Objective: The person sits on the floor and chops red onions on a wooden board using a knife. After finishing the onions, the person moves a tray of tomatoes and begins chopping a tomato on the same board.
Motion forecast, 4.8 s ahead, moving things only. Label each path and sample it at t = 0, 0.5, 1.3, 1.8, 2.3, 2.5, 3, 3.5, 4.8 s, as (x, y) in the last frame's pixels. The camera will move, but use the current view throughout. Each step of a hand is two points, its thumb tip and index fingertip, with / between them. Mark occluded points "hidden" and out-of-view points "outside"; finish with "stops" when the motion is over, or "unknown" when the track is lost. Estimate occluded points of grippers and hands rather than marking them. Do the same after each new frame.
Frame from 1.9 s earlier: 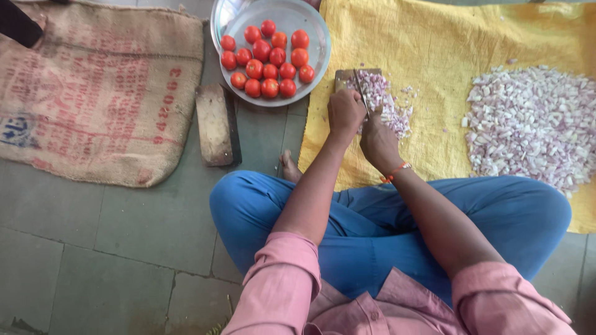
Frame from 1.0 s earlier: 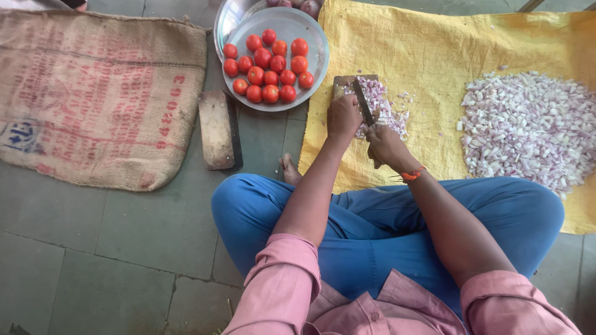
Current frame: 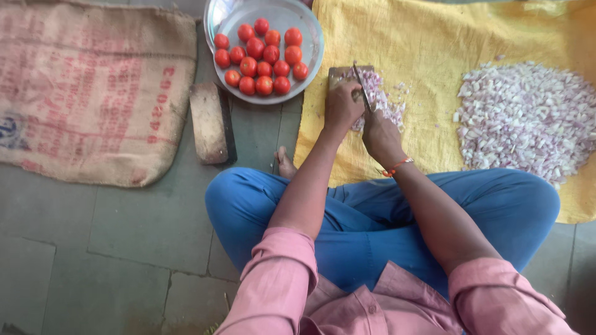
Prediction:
dark-bladed kitchen knife: (362, 89) (367, 86) (363, 103) (375, 97) (369, 95) (375, 92) (368, 99) (361, 102) (370, 87)
left hand: (358, 91)/(360, 88) (357, 89)/(360, 85) (354, 101)/(357, 99) (369, 106)/(356, 78) (357, 98)/(359, 85) (357, 97)/(358, 92) (359, 92)/(360, 90) (353, 93)/(354, 97) (356, 89)/(359, 83)
right hand: (368, 114)/(376, 109) (371, 116)/(376, 120) (371, 132)/(374, 133) (374, 125)/(377, 126) (374, 120)/(377, 124) (377, 117)/(381, 120) (370, 124)/(377, 124) (366, 126)/(371, 118) (375, 121)/(378, 122)

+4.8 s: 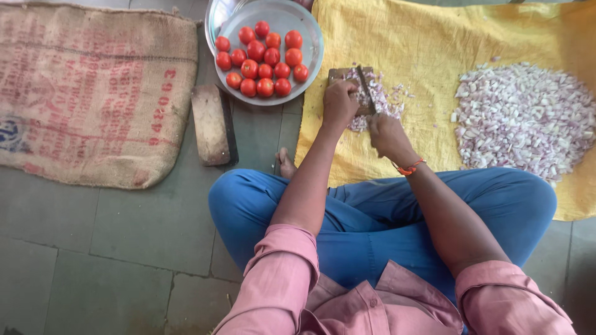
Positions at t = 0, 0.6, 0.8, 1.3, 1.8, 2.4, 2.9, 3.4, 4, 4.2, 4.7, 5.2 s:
dark-bladed kitchen knife: (367, 92) (366, 94) (365, 93) (361, 91) (358, 97) (371, 95) (371, 95) (369, 93) (401, 87) (414, 84) (421, 77) (418, 78)
small batch of red onion pieces: (368, 96) (370, 101) (371, 100) (369, 98) (371, 100) (371, 103) (370, 102) (370, 98) (376, 110) (374, 114) (370, 118) (361, 119)
left hand: (353, 94)/(356, 88) (354, 106)/(359, 98) (354, 102)/(359, 92) (354, 94)/(360, 92) (356, 100)/(357, 99) (356, 105)/(361, 98) (362, 106)/(363, 106) (359, 105)/(364, 102) (371, 97)/(346, 74) (367, 91)/(345, 75) (369, 89)/(362, 75) (359, 80)/(355, 73)
right hand: (372, 125)/(375, 126) (372, 124)/(372, 123) (368, 117)/(367, 117) (369, 114)/(368, 118) (365, 122)/(368, 120) (374, 125)/(380, 128) (372, 126)/(379, 129) (369, 127)/(371, 128) (404, 117)/(413, 121) (415, 113)/(423, 119) stops

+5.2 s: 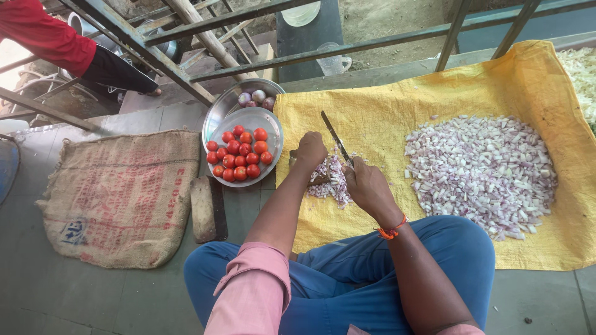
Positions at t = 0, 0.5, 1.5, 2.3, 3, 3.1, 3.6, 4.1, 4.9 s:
dark-bladed kitchen knife: (337, 140) (341, 137) (318, 159) (316, 160) (318, 157) (318, 154) (315, 158) (317, 161) (329, 158)
small batch of red onion pieces: (332, 176) (330, 177) (327, 161) (326, 163) (327, 160) (326, 157) (331, 160) stops
left hand: (321, 144)/(318, 139) (326, 148)/(325, 148) (316, 165)/(316, 158) (307, 166)/(311, 162) (308, 164)/(310, 162) (309, 165)/(311, 163) (311, 166)/(310, 163) (308, 164)/(309, 164) (323, 163)/(315, 159)
right hand: (344, 167)/(354, 171) (346, 163)/(356, 168) (326, 181)/(333, 179) (326, 181)/(332, 181) (326, 180)/(332, 182) (326, 179)/(332, 179) (324, 182)/(327, 185) (324, 186)/(332, 186) (333, 181)/(345, 189)

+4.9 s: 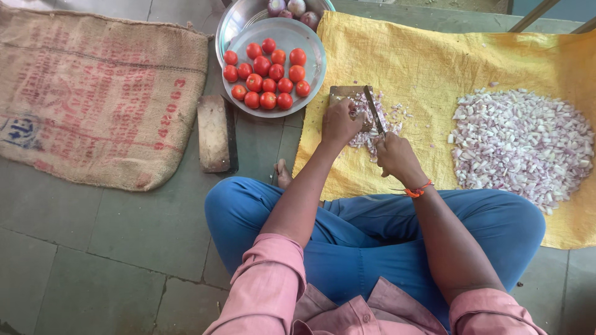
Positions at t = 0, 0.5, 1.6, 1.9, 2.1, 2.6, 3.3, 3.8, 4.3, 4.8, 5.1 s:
dark-bladed kitchen knife: (374, 113) (361, 118) (365, 116) (372, 113) (368, 112) (370, 113) (422, 97) (355, 116) (374, 114) (357, 114) (356, 122)
small batch of red onion pieces: (368, 117) (370, 120) (373, 117) (374, 112) (373, 119) (375, 120) (379, 135) (378, 119) (367, 129) (369, 124) (370, 119)
left hand: (360, 118)/(351, 112) (353, 118)/(354, 115) (357, 118)/(358, 116) (362, 119)/(362, 111) (361, 114)/(363, 109) (358, 116)/(359, 110) (386, 114)/(379, 128) (343, 113)/(343, 110) (343, 114)/(344, 112) stops
right hand: (375, 140)/(383, 151) (367, 146)/(376, 147) (369, 144)/(374, 149) (369, 139)/(374, 139) (370, 139)/(373, 144) (374, 140)/(374, 146) (422, 125)/(428, 139) (361, 143)/(368, 144) (370, 142)/(378, 147) (361, 141)/(368, 143) (359, 152)/(367, 150)

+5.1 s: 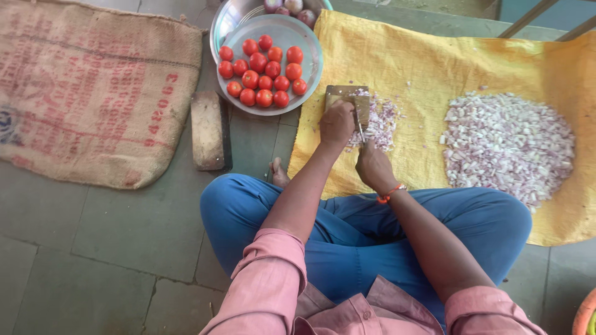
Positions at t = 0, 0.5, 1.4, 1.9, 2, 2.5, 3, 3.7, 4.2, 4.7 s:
dark-bladed kitchen knife: (359, 124) (361, 121) (363, 114) (364, 119) (368, 111) (400, 106) (431, 97) (422, 104) (374, 120) (366, 115)
small batch of red onion pieces: (374, 121) (377, 125) (376, 119) (378, 124) (382, 116) (383, 130) (385, 130) (385, 132) (382, 128) (381, 126)
left hand: (350, 111)/(352, 113) (358, 111)/(354, 114) (360, 112)/(360, 114) (361, 112)/(361, 112) (359, 111)/(359, 114) (364, 105)/(349, 86) (364, 135)/(368, 127) (370, 124)/(374, 120) (355, 124)/(358, 106) (360, 122)/(358, 115)
right hand: (361, 153)/(368, 152) (364, 148)/(371, 147) (364, 143)/(370, 142) (366, 144)/(374, 146) (365, 150)/(370, 148) (403, 139)/(408, 156) (427, 129)/(428, 146) (419, 133)/(422, 146) (380, 145)/(387, 147) (370, 141)/(378, 145)

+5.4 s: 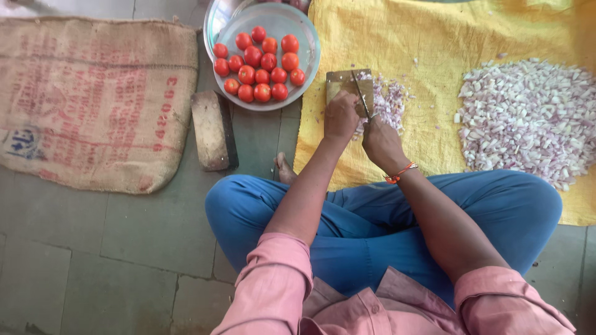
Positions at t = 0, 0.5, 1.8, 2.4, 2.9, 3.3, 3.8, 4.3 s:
dark-bladed kitchen knife: (361, 97) (362, 102) (356, 90) (354, 103) (352, 103) (355, 98) (367, 106) (420, 101)
small batch of red onion pieces: (382, 105) (385, 106) (383, 101) (385, 112) (382, 108) (382, 108) (388, 112) (388, 118)
left hand: (350, 103)/(357, 99) (353, 100)/(358, 97) (353, 102)/(355, 101) (349, 106)/(352, 104) (346, 108)/(349, 106) (347, 103)/(350, 100) (346, 101)/(333, 84) (377, 101)/(363, 77)
right hand: (366, 125)/(374, 124) (368, 132)/(375, 127) (360, 130)/(366, 128) (360, 133)/(366, 132) (358, 129)/(365, 133) (358, 123)/(359, 132) (370, 134)/(377, 136) (416, 126)/(419, 140)

